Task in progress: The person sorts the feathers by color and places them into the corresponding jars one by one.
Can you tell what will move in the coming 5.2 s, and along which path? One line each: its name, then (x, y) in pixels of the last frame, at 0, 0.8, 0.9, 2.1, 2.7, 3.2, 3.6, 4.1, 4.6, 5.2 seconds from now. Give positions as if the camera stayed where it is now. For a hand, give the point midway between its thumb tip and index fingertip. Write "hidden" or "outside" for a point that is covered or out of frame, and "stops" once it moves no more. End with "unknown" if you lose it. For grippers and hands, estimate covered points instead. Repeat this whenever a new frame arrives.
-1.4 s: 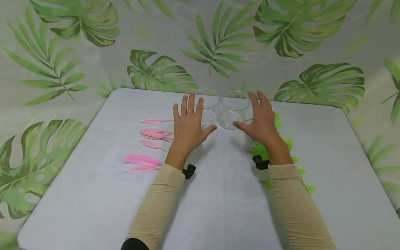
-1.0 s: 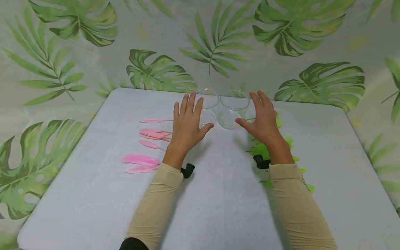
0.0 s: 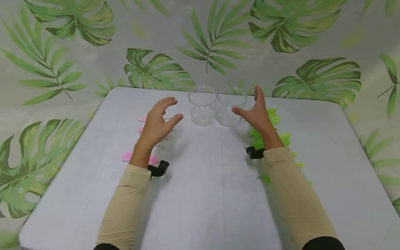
slender light pink feather: (143, 119) hidden hidden hidden (163, 119) (164, 118) (157, 97) (164, 80) (183, 54) (229, 79)
left hand: (183, 109) (166, 111) (167, 113) (173, 119) (173, 119) (173, 115) (165, 86) (164, 63) (176, 35) (229, 61)
right hand: (246, 97) (237, 101) stops

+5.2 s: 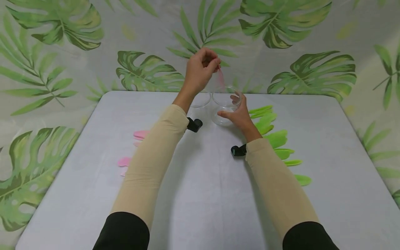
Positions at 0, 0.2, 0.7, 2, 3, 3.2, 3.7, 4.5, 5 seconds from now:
slender light pink feather: (221, 78) (229, 88) (228, 94) (228, 99) (224, 109) stops
light pink feather: (143, 133) (143, 133) (143, 133) (143, 133) (143, 133) (143, 133) (143, 133) (143, 133) (152, 137)
left hand: (221, 60) (230, 69) (230, 75) (233, 79) (227, 72) (223, 73) (187, 104) (167, 129) (165, 132)

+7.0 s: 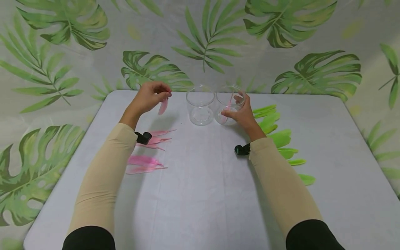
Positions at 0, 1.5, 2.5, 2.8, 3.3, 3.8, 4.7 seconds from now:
light pink feather: (164, 105) (180, 74) (231, 90) (234, 95) (235, 98) (235, 100) (234, 102)
left hand: (173, 94) (183, 55) (232, 71) (235, 77) (238, 82) (238, 83) (241, 86)

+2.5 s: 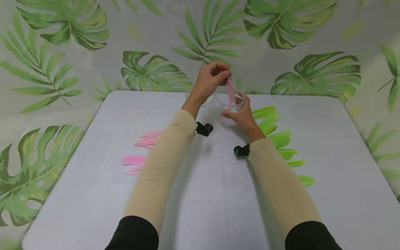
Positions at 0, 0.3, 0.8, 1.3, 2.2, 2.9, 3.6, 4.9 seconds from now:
light pink feather: (231, 90) (234, 96) (235, 99) (234, 100) (233, 103) (229, 109) stops
left hand: (232, 71) (235, 78) (238, 82) (238, 84) (241, 86) (237, 82) (198, 113) (176, 132)

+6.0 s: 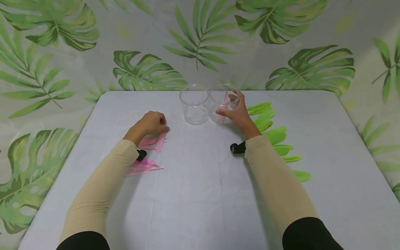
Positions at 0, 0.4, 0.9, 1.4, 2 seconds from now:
long light pink feather: (161, 142) (154, 139) (158, 128) (154, 90) (186, 71)
left hand: (170, 127) (171, 128) (172, 113) (163, 71) (190, 47)

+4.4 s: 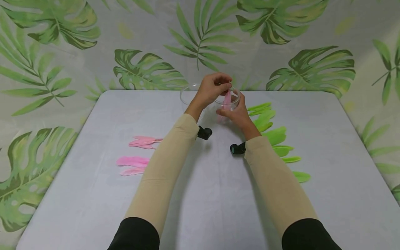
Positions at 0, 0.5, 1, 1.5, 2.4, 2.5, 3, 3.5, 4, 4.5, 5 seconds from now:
long light pink feather: (227, 101) (227, 102) (227, 101) (227, 102) (223, 108) stops
left hand: (234, 84) (235, 84) (234, 84) (235, 85) (232, 83) (227, 82) (184, 110) (164, 135) (164, 138) (164, 137) (166, 127)

